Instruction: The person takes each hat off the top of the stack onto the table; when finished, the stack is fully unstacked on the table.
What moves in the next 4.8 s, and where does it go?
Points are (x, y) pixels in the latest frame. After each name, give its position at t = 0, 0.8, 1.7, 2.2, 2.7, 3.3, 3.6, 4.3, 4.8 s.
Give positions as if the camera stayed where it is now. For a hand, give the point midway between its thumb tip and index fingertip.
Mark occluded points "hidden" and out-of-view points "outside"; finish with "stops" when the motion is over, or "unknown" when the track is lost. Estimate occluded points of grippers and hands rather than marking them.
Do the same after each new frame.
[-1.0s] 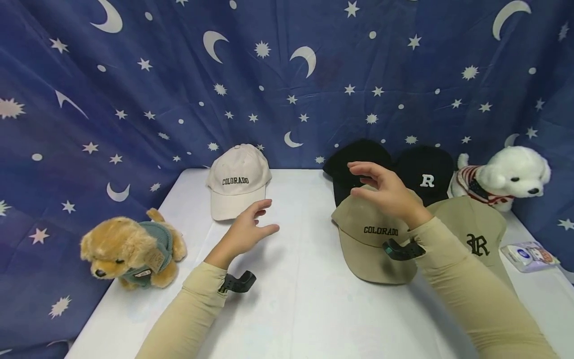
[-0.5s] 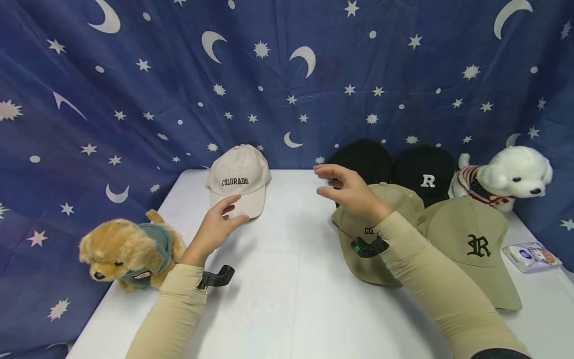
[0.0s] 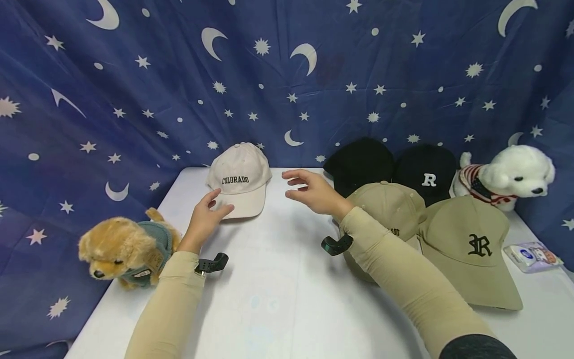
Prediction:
off-white COLORADO baseball cap: (239, 179) (238, 179) (236, 181) (239, 184) (239, 185) (239, 186) (243, 187) (259, 194) (266, 197)
left hand: (225, 196) (219, 200) (221, 204) (224, 206) (225, 209) (222, 207) (224, 207) (235, 213) (239, 217)
right hand: (284, 185) (269, 187) (272, 186) (269, 171) (262, 169) (257, 176) (260, 176) (276, 170) (285, 168)

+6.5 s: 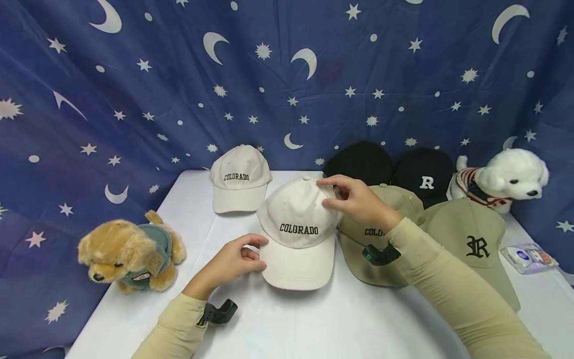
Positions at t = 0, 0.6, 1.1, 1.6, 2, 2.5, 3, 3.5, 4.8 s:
off-white COLORADO baseball cap: (299, 230) (300, 234) (301, 235) (298, 238) (300, 239) (303, 247) (303, 254) (303, 246) (304, 244)
left hand: (266, 254) (268, 256) (270, 257) (268, 256) (272, 255) (273, 263) (272, 271) (274, 261) (248, 220)
right hand: (319, 194) (321, 198) (322, 200) (319, 204) (319, 205) (322, 210) (322, 216) (318, 209) (320, 208)

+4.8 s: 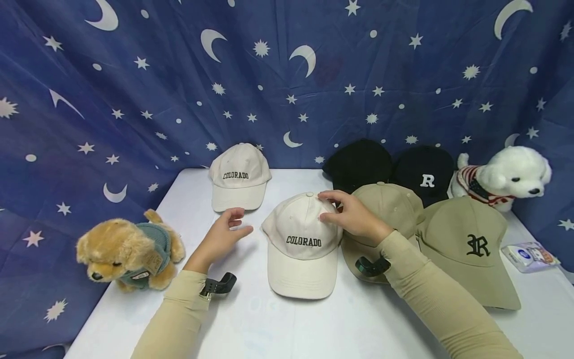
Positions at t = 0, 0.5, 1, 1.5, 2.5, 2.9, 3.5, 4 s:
off-white COLORADO baseball cap: (239, 177) (239, 177) (240, 176) (240, 177) (269, 175) (277, 175) (283, 175) (286, 174)
left hand: (247, 219) (227, 195) (223, 195) (224, 195) (255, 194) (263, 194) (267, 194) (268, 190)

